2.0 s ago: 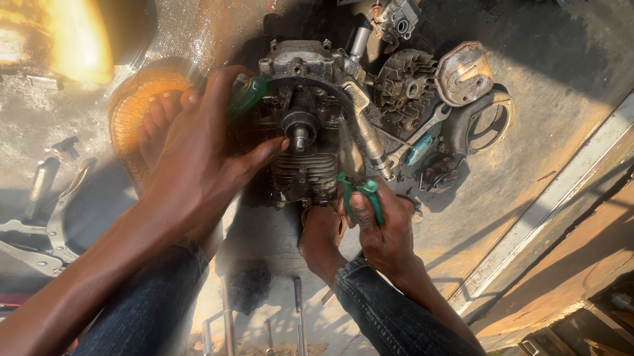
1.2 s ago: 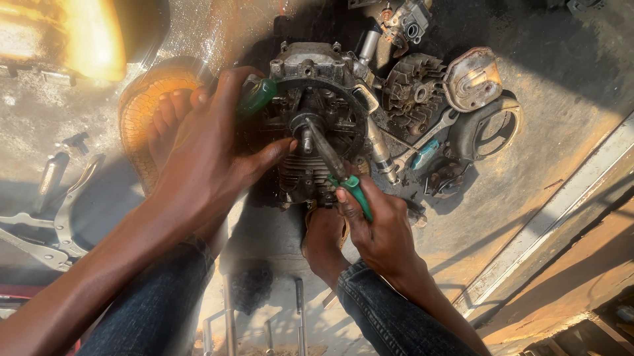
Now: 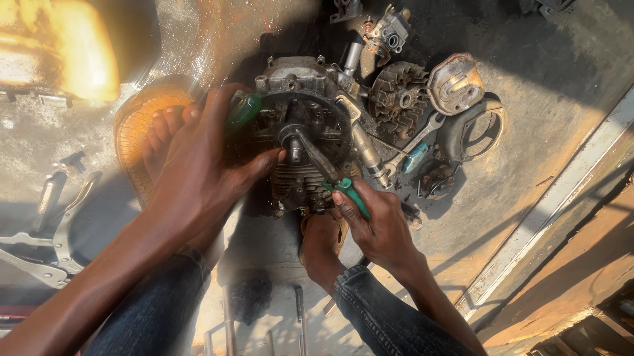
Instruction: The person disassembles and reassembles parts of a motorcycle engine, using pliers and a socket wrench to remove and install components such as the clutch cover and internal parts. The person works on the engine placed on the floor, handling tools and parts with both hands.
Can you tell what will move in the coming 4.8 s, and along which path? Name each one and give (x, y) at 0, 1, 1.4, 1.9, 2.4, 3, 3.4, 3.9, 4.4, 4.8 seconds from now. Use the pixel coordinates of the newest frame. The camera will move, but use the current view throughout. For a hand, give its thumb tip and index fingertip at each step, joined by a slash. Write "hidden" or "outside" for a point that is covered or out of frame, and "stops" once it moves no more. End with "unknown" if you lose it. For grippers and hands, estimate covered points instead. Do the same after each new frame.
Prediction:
green-handled pliers: (337, 180) (391, 188) stops
green-handled screwdriver: (244, 110) (191, 52) (186, 44) (190, 36) (187, 46) (178, 45) stops
finned metal flywheel: (400, 99) (400, 99) (400, 99) (400, 99) (391, 99) (436, 163) (419, 186) (439, 183) (427, 189) (372, 191)
small engine block: (299, 134) (299, 100) stops
left hand: (280, 159)/(250, 100) (171, 82)/(159, 12) (174, 79)/(167, 33) (176, 58)/outside (198, 112)/(177, 69) (367, 185)/(425, 141) (353, 195)/(410, 168) (335, 52)/(341, 51) (399, 242)/(398, 138) (317, 235)/(314, 145)
right hand: (338, 199)/(344, 205) (385, 198)/(385, 195) (366, 216)/(395, 190) (408, 132)/(445, 94) (372, 136)/(420, 57) (390, 204)/(462, 109) (384, 234)/(440, 131) (406, 220)/(457, 149) (371, 230)/(486, 148) (350, 260)/(451, 162)

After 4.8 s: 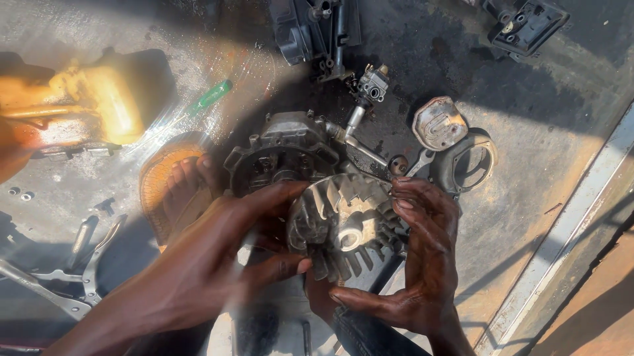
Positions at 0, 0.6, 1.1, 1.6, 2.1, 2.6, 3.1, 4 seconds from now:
finned metal flywheel: (345, 229) (300, 289) (303, 219) (300, 202) (298, 198) (303, 194) (304, 192) (300, 197)
left hand: (298, 270)/(297, 191) (271, 298)/(286, 221) (270, 254)/(262, 182) (253, 225)/(268, 176) (225, 215)/(277, 155) (241, 227)/(290, 160) (254, 223)/(294, 157) (264, 261)/(280, 156)
right hand: (330, 293)/(400, 204) (313, 297)/(310, 242) (327, 247)/(346, 200) (327, 239)/(345, 215) (321, 229)/(308, 241) (318, 231)/(308, 243) (319, 231)/(311, 239) (321, 241)/(314, 251)

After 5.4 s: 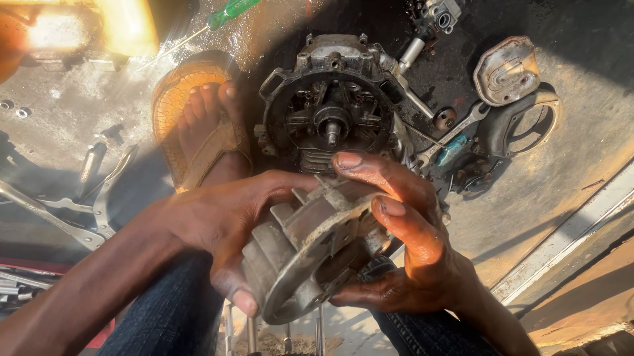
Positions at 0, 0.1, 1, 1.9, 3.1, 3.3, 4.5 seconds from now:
finned metal flywheel: (312, 249) (317, 247) (333, 149) (342, 143) (362, 132) (353, 130) (347, 124)
left hand: (251, 317)/(334, 226) (249, 295)/(330, 251) (301, 205)/(318, 89) (289, 175)/(343, 95) (298, 132)/(344, 77) (297, 137)/(326, 79) (303, 141)/(317, 73)
right hand: (321, 298)/(376, 198) (322, 302)/(388, 191) (320, 195)/(387, 126) (328, 191)/(401, 148) (325, 186)/(397, 142) (336, 182)/(397, 138) (346, 175)/(413, 131)

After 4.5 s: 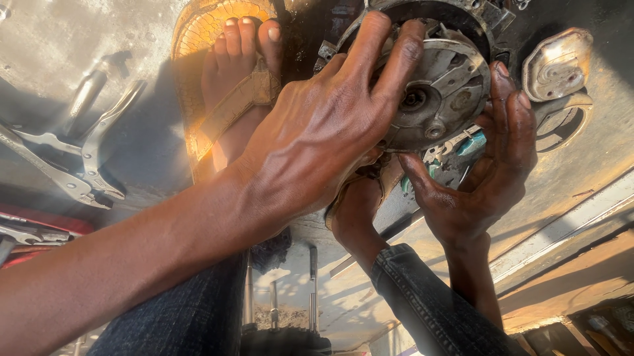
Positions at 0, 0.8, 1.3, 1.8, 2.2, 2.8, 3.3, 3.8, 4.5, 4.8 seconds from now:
green-handled pliers: (425, 175) (425, 175) (425, 175) (425, 175) (425, 175) (425, 175) (425, 175) (437, 172) (486, 141) (498, 133)
finned metal flywheel: (428, 94) (427, 91) (414, 91) (450, 74) (452, 70) (426, 85) (428, 79) (429, 78) (424, 78) (419, 78)
small engine block: (436, 30) (436, 30) (409, 75) (436, 72) (442, 68) (426, 83) (437, 72) (433, 73) (425, 75) (417, 74)
left hand: (364, 107)/(416, 25) (376, 140)/(426, 22) (367, 124)/(350, 30) (418, 105)/(377, 10) (423, 99)/(373, 12) (413, 90)/(363, 59) (405, 55)/(386, 28) (405, 56)/(384, 31) (401, 67)/(377, 47) (398, 62)/(370, 44)
right hand: (400, 154)/(520, 112) (405, 144)/(490, 97) (420, 145)/(486, 91) (490, 100)/(482, 68) (484, 108)/(493, 59) (466, 107)/(472, 73) (427, 179)/(468, 156) (412, 187)/(427, 179) (453, 158)/(468, 144) (473, 156)/(501, 142)

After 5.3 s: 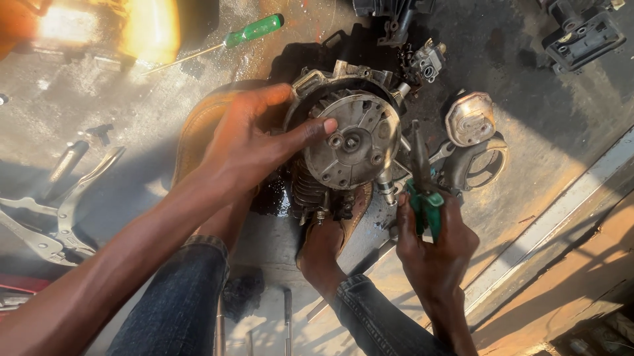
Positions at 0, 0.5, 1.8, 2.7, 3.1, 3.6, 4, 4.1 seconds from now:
green-handled pliers: (425, 188) (495, 201) (473, 259) (390, 199) (422, 210) (366, 185) (425, 229) (371, 192)
left hand: (328, 132)/(285, 93) (327, 133)/(280, 95) (326, 129)/(292, 99) (327, 131)/(285, 92) (327, 128)/(305, 120) (311, 118)/(310, 120) stops
right hand: (406, 202)/(417, 198) (447, 188)/(468, 187) (419, 214)/(436, 213) (386, 219)/(400, 214) (396, 212)/(411, 208) (368, 214)/(383, 207) (385, 207)/(405, 198) (378, 212)/(392, 203)

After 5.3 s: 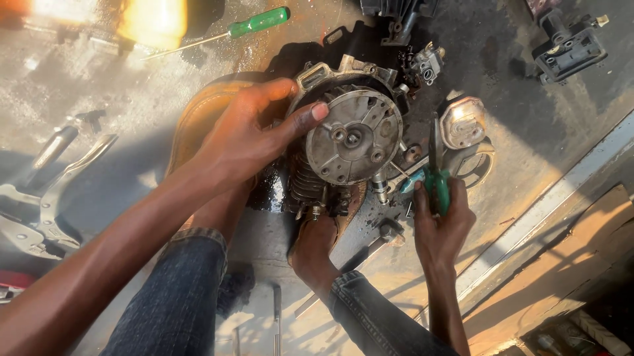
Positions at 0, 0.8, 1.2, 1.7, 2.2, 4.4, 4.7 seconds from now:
green-handled pliers: (436, 176) (439, 119) stops
finned metal flywheel: (353, 136) (352, 139) (352, 140) (353, 138) (355, 142) (355, 116) (351, 138)
small engine block: (343, 134) (344, 137) (344, 138) (344, 137) (347, 141) (353, 98) (346, 133)
T-handle socket wrench: hidden (400, 99) (400, 101) (481, 152) (455, 163) hidden (400, 174)
left hand: (323, 115)/(312, 108) (317, 138)/(307, 107) (317, 151)/(310, 113) (323, 153)/(315, 114) (329, 158)/(317, 104) (324, 134)/(329, 96) (326, 150)/(322, 112)
right hand: (421, 187)/(430, 186) (405, 167)/(409, 153) (397, 114)/(392, 100) (477, 126)/(497, 100) (459, 168)/(487, 140) unknown

